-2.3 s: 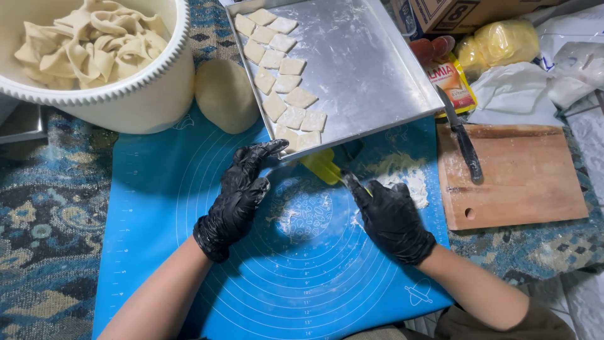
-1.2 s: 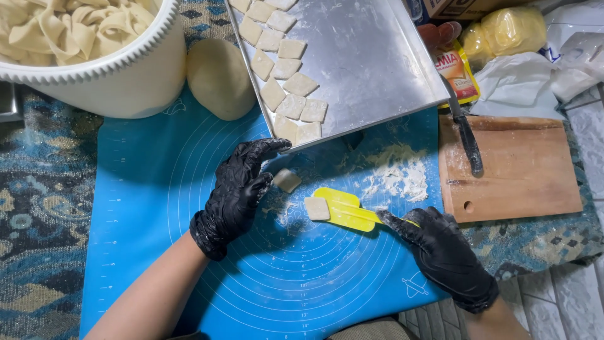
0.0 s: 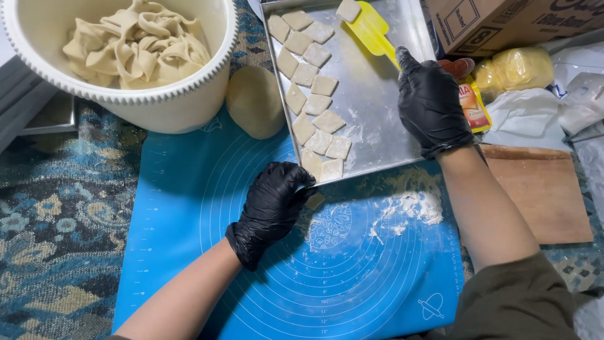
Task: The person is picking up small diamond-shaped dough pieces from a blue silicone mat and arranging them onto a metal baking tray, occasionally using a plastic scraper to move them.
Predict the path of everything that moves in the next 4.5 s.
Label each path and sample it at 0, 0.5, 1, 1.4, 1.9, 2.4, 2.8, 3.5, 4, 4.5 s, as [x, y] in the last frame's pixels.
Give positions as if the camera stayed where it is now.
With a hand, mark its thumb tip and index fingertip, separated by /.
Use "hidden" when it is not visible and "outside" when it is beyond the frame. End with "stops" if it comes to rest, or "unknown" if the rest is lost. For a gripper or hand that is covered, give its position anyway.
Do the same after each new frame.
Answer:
yellow plastic spatula: [377, 40] [370, 36] [363, 41] [384, 34] [373, 33] [368, 38] [363, 47] [371, 33] [365, 43] [372, 36]
diamond-shaped dough piece: [348, 10] [332, 16] [330, 17] [332, 19] [332, 19] [327, 19] [324, 19] [333, 17] [325, 18] [323, 19]
right hand: [403, 76]/[401, 49] [391, 79]/[390, 44] [396, 88]/[387, 51] [408, 78]/[406, 42] [394, 78]/[393, 42] [391, 83]/[389, 49] [398, 93]/[387, 59] [400, 75]/[394, 44] [401, 89]/[390, 55] [408, 83]/[396, 49]

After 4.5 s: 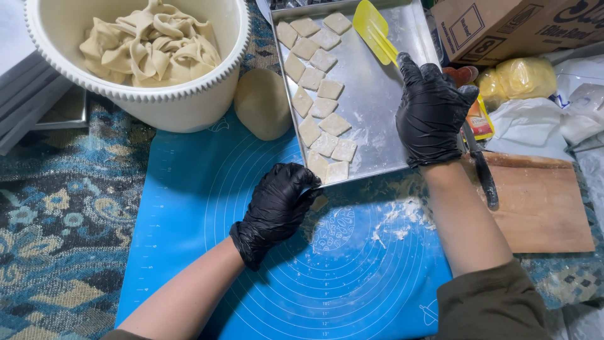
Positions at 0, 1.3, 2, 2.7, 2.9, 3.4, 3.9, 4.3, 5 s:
yellow plastic spatula: [380, 42] [372, 44] [374, 50] [383, 63] [439, 110] [393, 221] [374, 213] [437, 125] [400, 50]
diamond-shaped dough piece: [320, 203] [320, 203] [320, 203] [320, 203] [320, 203] [320, 203] [335, 203] [394, 102] [346, 53]
left hand: [318, 191]/[317, 185] [318, 191]/[316, 185] [319, 191]/[317, 185] [318, 192]/[318, 182] [318, 190]/[319, 180] [302, 188]/[321, 178] [301, 190]/[321, 172] [320, 196]/[318, 179] [318, 193]/[319, 181]
right hand: [414, 89]/[404, 55] [389, 93]/[390, 57] [396, 100]/[393, 63] [410, 108]/[405, 76] [475, 158]/[482, 128] [435, 247]/[424, 224] [406, 229]/[402, 212] [480, 157]/[470, 131] [436, 83]/[431, 59]

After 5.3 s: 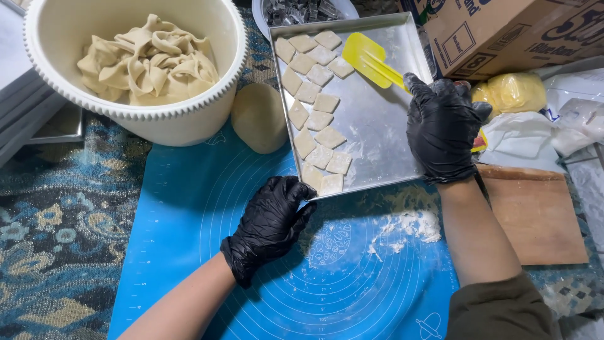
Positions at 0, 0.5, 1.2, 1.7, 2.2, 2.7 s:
yellow plastic spatula: [379, 68] [381, 70] [372, 78] [399, 81] [446, 179] [358, 233]
left hand: [312, 205]/[314, 195] [314, 204]/[313, 194] [313, 207]/[313, 195] [314, 207]/[315, 194] [306, 198]/[308, 182] [290, 183]/[281, 158]
right hand: [416, 99]/[411, 78] [398, 93]/[419, 83] [410, 114]/[405, 90] [430, 122]/[433, 99] [480, 213]/[491, 200] [453, 169]/[459, 177]

